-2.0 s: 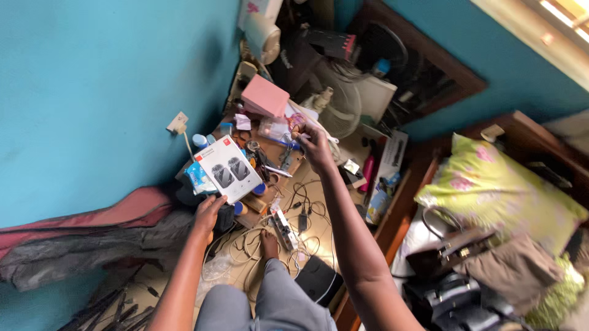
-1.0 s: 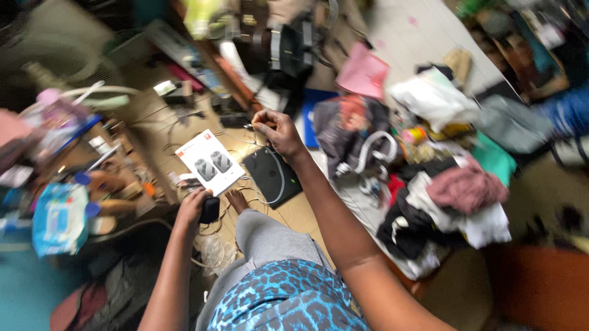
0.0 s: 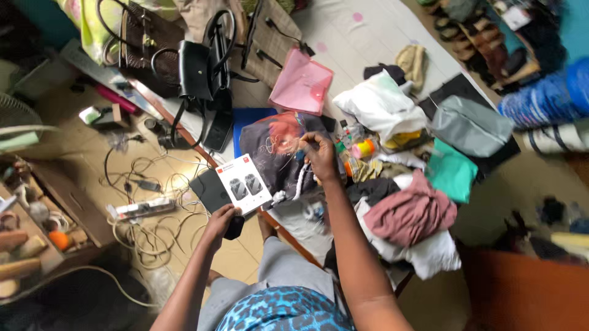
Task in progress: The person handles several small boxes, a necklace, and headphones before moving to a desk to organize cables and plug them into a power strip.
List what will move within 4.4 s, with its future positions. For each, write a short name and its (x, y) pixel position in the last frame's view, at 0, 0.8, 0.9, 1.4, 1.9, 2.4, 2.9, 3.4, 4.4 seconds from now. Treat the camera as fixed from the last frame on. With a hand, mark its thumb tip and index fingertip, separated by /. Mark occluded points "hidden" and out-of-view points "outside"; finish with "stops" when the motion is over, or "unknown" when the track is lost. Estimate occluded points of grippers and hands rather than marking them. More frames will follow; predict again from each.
white wireless microphone box: (244, 185) (259, 170) (259, 169) (262, 167) (264, 158) (270, 145) (192, 158) (74, 179) outside
small black case: (234, 227) (259, 208) (259, 207) (263, 205) (264, 197) (256, 186) (172, 216) (44, 285) outside
left hand: (235, 210)/(240, 211) (258, 192)/(259, 192) (258, 191)/(260, 192) (262, 189)/(263, 188) (263, 180)/(264, 181) (249, 167)/(255, 169) (152, 207)/(164, 203) (15, 285)/(26, 276) outside
right hand: (301, 143)/(302, 142) (286, 137)/(286, 136) (283, 144)/(284, 143) (291, 138)/(293, 136) (287, 137)/(282, 142) (285, 155)/(282, 154) (216, 152)/(214, 157) (103, 175)/(104, 172) outside

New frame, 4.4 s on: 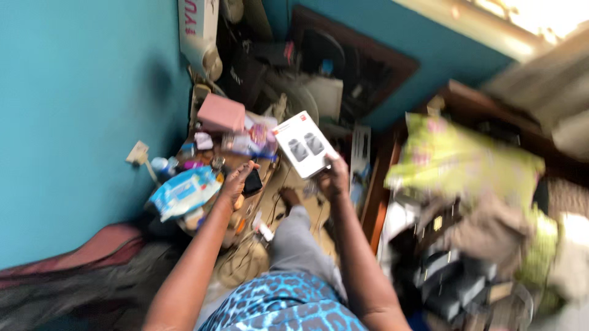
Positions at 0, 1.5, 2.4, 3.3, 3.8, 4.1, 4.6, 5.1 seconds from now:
white wireless microphone box: (306, 144) (268, 86) (265, 57) hidden hidden hidden hidden hidden
small black case: (251, 182) hidden hidden (257, 95) (250, 95) (238, 125) (232, 146) (237, 152)
black and red box: (271, 53) (305, 14) (291, 40) (265, 44) stops
left hand: (249, 164)/(256, 168) (273, 88)/(276, 101) (272, 76)/(277, 78) (245, 83)/(253, 94) (240, 86)/(243, 92) (228, 120)/(230, 121) (218, 142)/(221, 141) (224, 142)/(223, 144)
right hand: (331, 157)/(325, 151) (317, 70)/(325, 54) (307, 54)/(304, 52) (269, 48)/(268, 47) (271, 38)/(273, 38) (249, 91)/(253, 90) (236, 120)/(241, 112) (244, 112)/(244, 114)

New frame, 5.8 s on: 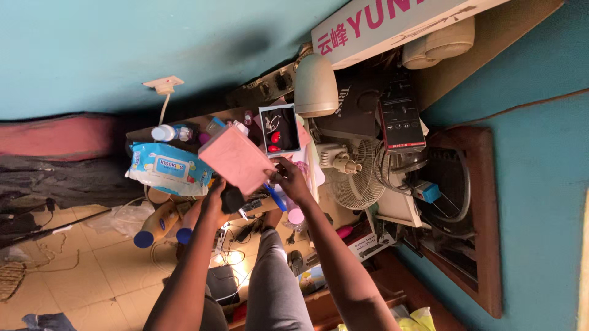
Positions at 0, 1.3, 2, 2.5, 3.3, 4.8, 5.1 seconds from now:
small black case: (232, 199) (239, 213) (233, 215) (229, 216) (155, 293) outside outside
plain pink box lid: (237, 160) (265, 184) (242, 176) (236, 176) (204, 286) outside outside
blue box base with red earrings: (279, 129) (261, 158) hidden hidden hidden hidden hidden
pink box lid with window: (300, 134) (300, 134) (283, 128) (289, 131) outside outside outside
left hand: (222, 180)/(229, 175) (253, 198)/(251, 185) (236, 192)/(236, 186) (230, 194)/(232, 184) (184, 285)/(186, 284) outside outside
right hand: (269, 172)/(271, 163) (295, 196)/(290, 176) (295, 138)/(311, 131) (307, 137)/(310, 133) outside outside outside

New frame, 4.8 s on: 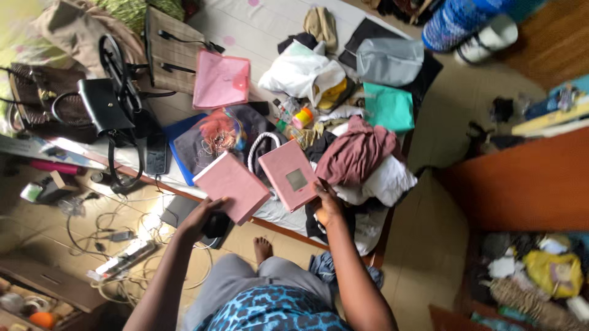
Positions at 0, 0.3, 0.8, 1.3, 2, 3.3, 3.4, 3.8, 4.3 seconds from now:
small black case: (215, 224) (237, 223) (328, 249) (422, 253) (468, 148) (451, 2) outside outside outside
plain pink box lid: (231, 188) (262, 191) (357, 227) (450, 236) (489, 126) outside outside outside outside
pink box lid with window: (290, 175) (320, 195) (407, 246) (516, 256) (552, 142) outside outside outside outside
left hand: (224, 197)/(224, 202) (252, 201)/(254, 197) (346, 235)/(346, 230) (437, 243)/(439, 242) (481, 133)/(469, 137) outside outside outside outside
right hand: (316, 185)/(316, 177) (339, 210)/(338, 201) (421, 267)/(421, 260) (523, 277)/(519, 269) (559, 158)/(550, 154) outside outside outside outside

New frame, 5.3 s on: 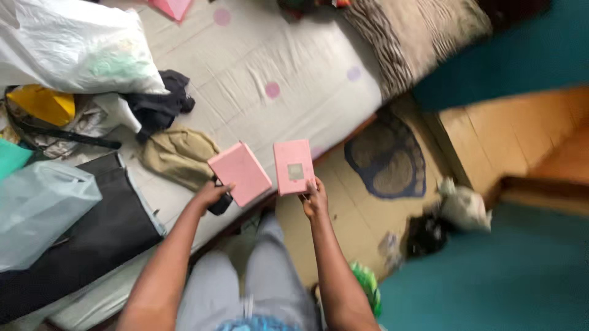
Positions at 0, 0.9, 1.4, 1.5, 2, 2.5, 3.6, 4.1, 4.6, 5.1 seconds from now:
small black case: (220, 202) (239, 181) (231, 129) (226, 121) (241, 118) (272, 101) (251, 112) stops
plain pink box lid: (240, 173) (253, 151) (231, 99) (222, 94) (232, 82) (222, 91) stops
pink box lid with window: (294, 166) (290, 141) (281, 82) (274, 73) (256, 74) stops
left hand: (233, 187)/(228, 192) (245, 162)/(237, 167) (230, 107)/(231, 109) (225, 101)/(222, 105) (236, 102)/(237, 102) (249, 121)/(242, 113) (270, 186)/(275, 150) (356, 193)/(386, 164) (453, 134)/(489, 102) (480, 38)/(504, 9)
right hand: (310, 183)/(313, 178) (306, 149)/(311, 145) (286, 99)/(289, 95) (275, 93)/(280, 91) (252, 106)/(255, 94) (267, 103)/(275, 93) (279, 167)/(287, 140) (385, 183)/(412, 158) (473, 130)/(505, 103) (483, 44)/(503, 16)

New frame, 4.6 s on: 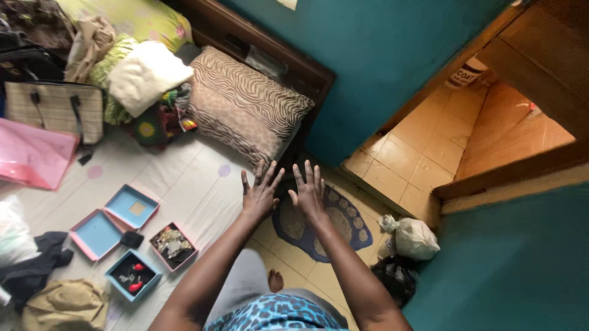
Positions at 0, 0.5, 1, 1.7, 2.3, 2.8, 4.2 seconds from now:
small bunch of metal earrings: hidden hidden (300, 77) (298, 85) (284, 88) (288, 96) (287, 96)
left hand: (276, 202)/(282, 169) (285, 120)/(288, 99) (293, 88)/(289, 81) (290, 84)/(289, 85) (279, 85)/(283, 86) (281, 93)/(287, 94) (280, 89)/(293, 94)
right hand: (290, 193)/(295, 166) (287, 124)/(291, 103) (302, 99)/(305, 90) (309, 99)/(312, 98) (298, 88)/(295, 87) (311, 90)/(316, 88) (313, 95)/(315, 93)

